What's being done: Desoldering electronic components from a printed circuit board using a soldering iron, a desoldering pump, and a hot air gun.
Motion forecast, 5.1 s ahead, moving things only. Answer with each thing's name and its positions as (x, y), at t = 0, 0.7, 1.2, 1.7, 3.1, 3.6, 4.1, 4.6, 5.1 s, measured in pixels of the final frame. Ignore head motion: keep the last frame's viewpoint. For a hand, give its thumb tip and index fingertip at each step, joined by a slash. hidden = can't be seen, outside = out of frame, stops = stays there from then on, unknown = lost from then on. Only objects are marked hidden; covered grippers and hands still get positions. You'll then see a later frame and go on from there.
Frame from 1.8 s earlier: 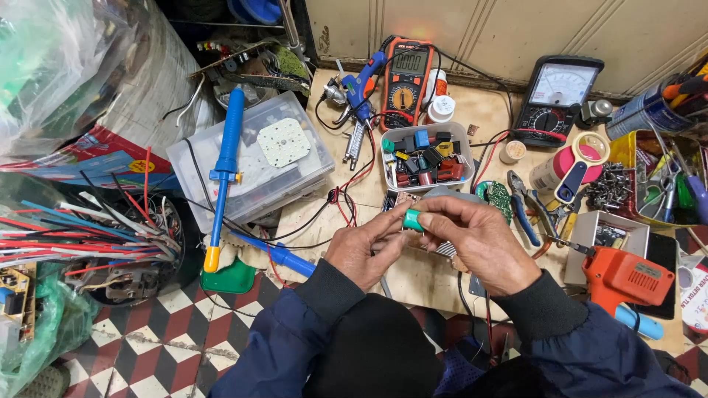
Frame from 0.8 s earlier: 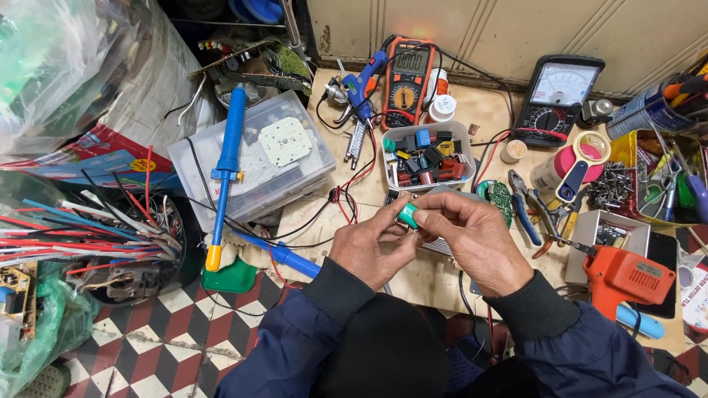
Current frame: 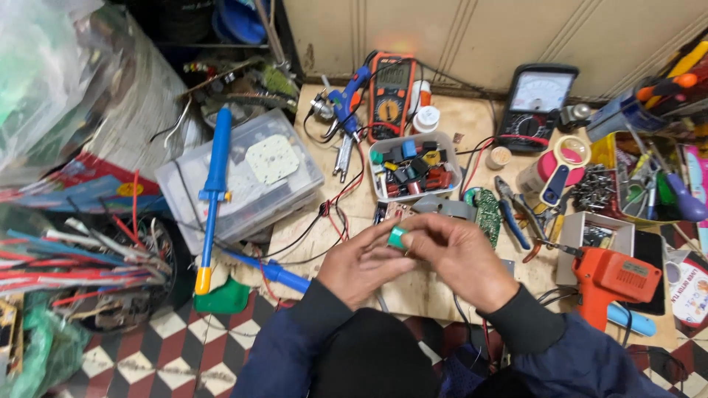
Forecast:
green capacitor: (397, 238) (368, 173) hidden hidden hidden hidden hidden hidden hidden
left hand: (410, 269)/(395, 218) (392, 168)/(379, 180) (403, 182)/(406, 166) (398, 182)/(393, 177) (388, 170)/(385, 165) (401, 174)/(404, 157) (417, 175)/(413, 164) (407, 195)/(421, 186) (400, 185)/(400, 169)
right hand: (404, 235)/(396, 224) (365, 299)/(376, 282) (364, 302)/(375, 283) (362, 298)/(371, 290) (356, 302)/(372, 285) (355, 299)/(369, 289) (356, 291)/(373, 288) (356, 294)/(373, 291) (354, 304)/(371, 295)

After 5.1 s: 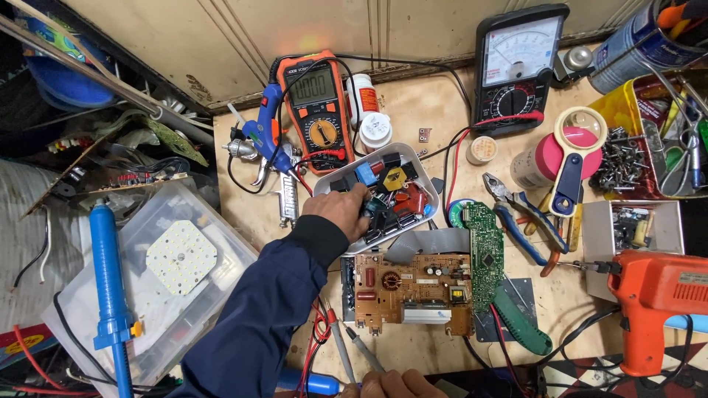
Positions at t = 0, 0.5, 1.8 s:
left hand: (366, 217)/(363, 195) (376, 222)/(374, 211) (351, 204)/(343, 179)

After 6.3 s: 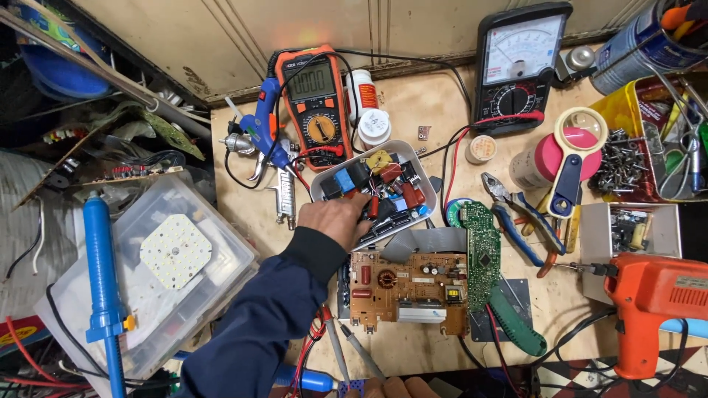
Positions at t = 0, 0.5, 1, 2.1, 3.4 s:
green capacitor: hidden hidden (342, 200) (362, 217) hidden
dark red film capacitor: (374, 206) (374, 201) (377, 191) (389, 194) (394, 195)
left hand: (367, 226)/(366, 201) (372, 210)/(366, 198) (369, 187)/(376, 200) (377, 191)/(387, 193) (383, 193)/(388, 187)

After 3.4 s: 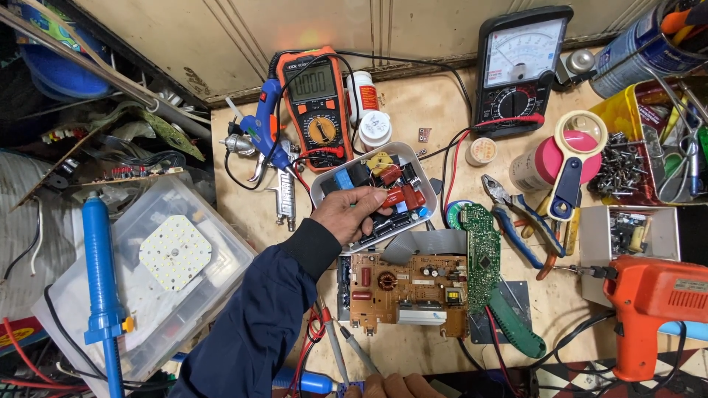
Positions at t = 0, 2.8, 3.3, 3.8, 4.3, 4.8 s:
dark red film capacitor: (393, 197) (350, 198) (350, 198) (350, 198) (350, 198) (335, 197)
left hand: (381, 194)/(387, 189) (353, 227)/(349, 228) (352, 235)/(346, 237) (363, 236)/(356, 235) (356, 233)/(347, 223) (359, 233)/(343, 220)

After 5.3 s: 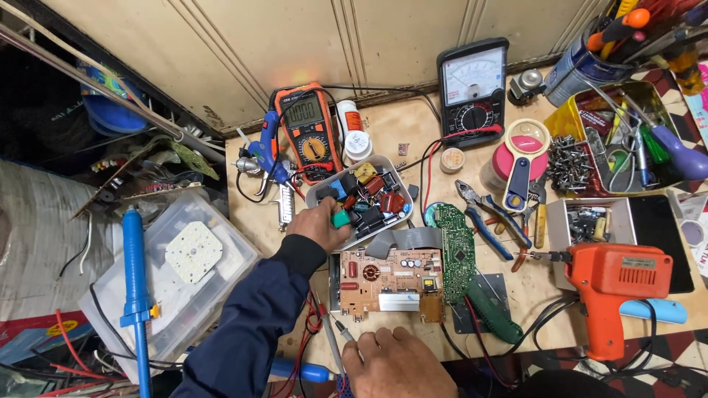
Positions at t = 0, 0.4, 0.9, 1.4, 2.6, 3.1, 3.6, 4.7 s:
dark red film capacitor: (327, 220) (326, 241) (324, 289) (321, 335) (316, 341) (325, 347) stops
left hand: (346, 227)/(333, 217) (337, 229)/(332, 192) (323, 284)/(335, 252) (332, 333)/(326, 285) (345, 330)/(314, 298) (342, 340)/(330, 300) stops
right hand: (343, 385)/(349, 348) (352, 357)/(350, 335) (369, 272)/(350, 256) (343, 322)/(334, 298) (341, 320)/(328, 280) (352, 316)/(339, 280) (348, 324)/(337, 287) (346, 329)/(334, 289)

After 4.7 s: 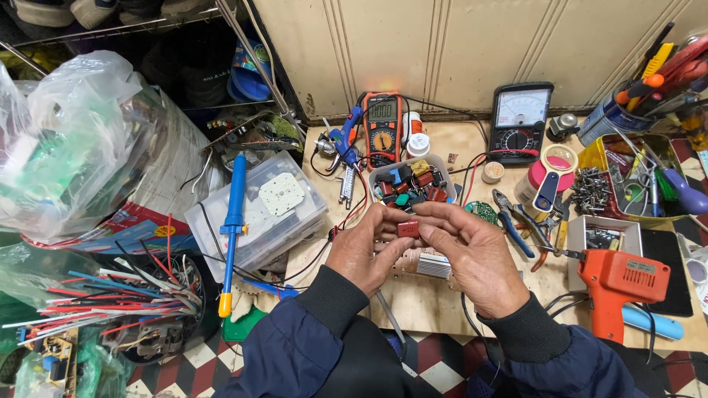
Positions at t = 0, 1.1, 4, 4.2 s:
dark red film capacitor: (408, 229) (409, 231) (385, 191) hidden
left hand: (412, 240)/(406, 215) (412, 241)/(407, 214) (392, 213)/(390, 218) (393, 188)/(384, 203)

